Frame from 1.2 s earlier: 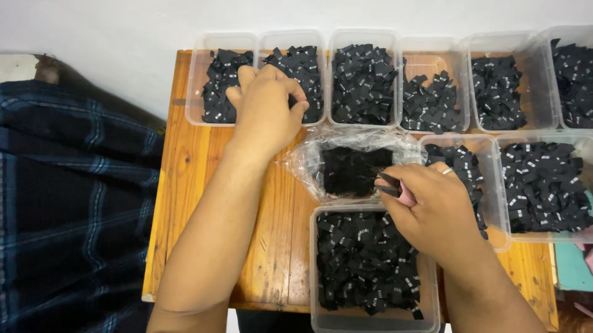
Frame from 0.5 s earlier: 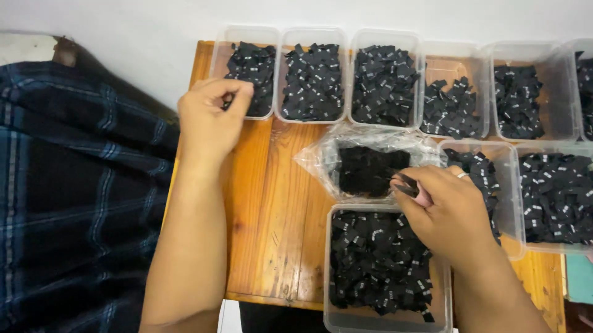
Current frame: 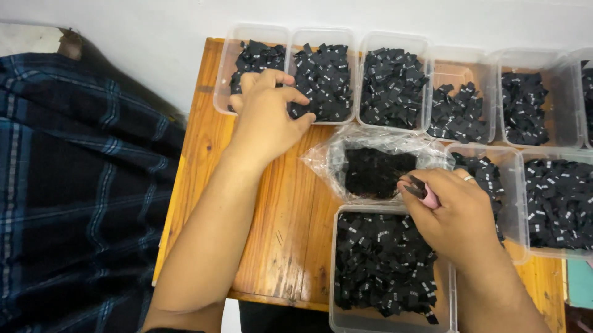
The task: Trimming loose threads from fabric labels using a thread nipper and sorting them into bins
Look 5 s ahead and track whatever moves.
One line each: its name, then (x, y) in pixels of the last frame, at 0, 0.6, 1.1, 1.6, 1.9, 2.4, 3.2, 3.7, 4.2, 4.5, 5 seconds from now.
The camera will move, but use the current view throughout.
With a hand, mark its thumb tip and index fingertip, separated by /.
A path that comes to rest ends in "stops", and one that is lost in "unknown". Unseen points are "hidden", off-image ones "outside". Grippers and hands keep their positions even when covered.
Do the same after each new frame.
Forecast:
left hand: (313, 116)/(309, 108) (306, 93)/(312, 92) (260, 83)/(256, 77) (267, 90)/(271, 70) (321, 111)/(321, 95) (315, 103)/(322, 89) (331, 109)/(327, 111) (324, 96)/(318, 106) (316, 105)/(330, 123) (306, 101)/(325, 90) (309, 102)/(325, 92)

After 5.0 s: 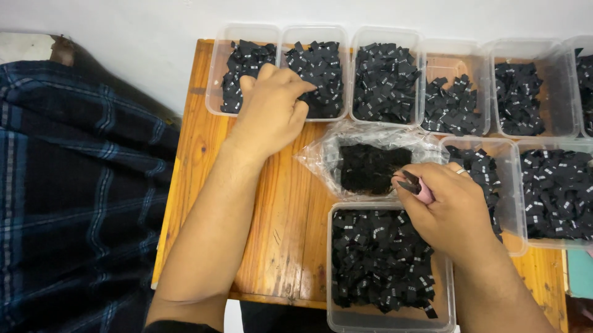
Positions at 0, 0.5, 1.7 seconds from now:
pink-handled thread nipper: (416, 187) (435, 183) (460, 187)
left hand: (299, 99)/(315, 89) (343, 119)/(360, 116) (410, 180)/(410, 176)
right hand: (400, 182)/(402, 180) (411, 179)/(412, 174) (424, 182)/(427, 185)

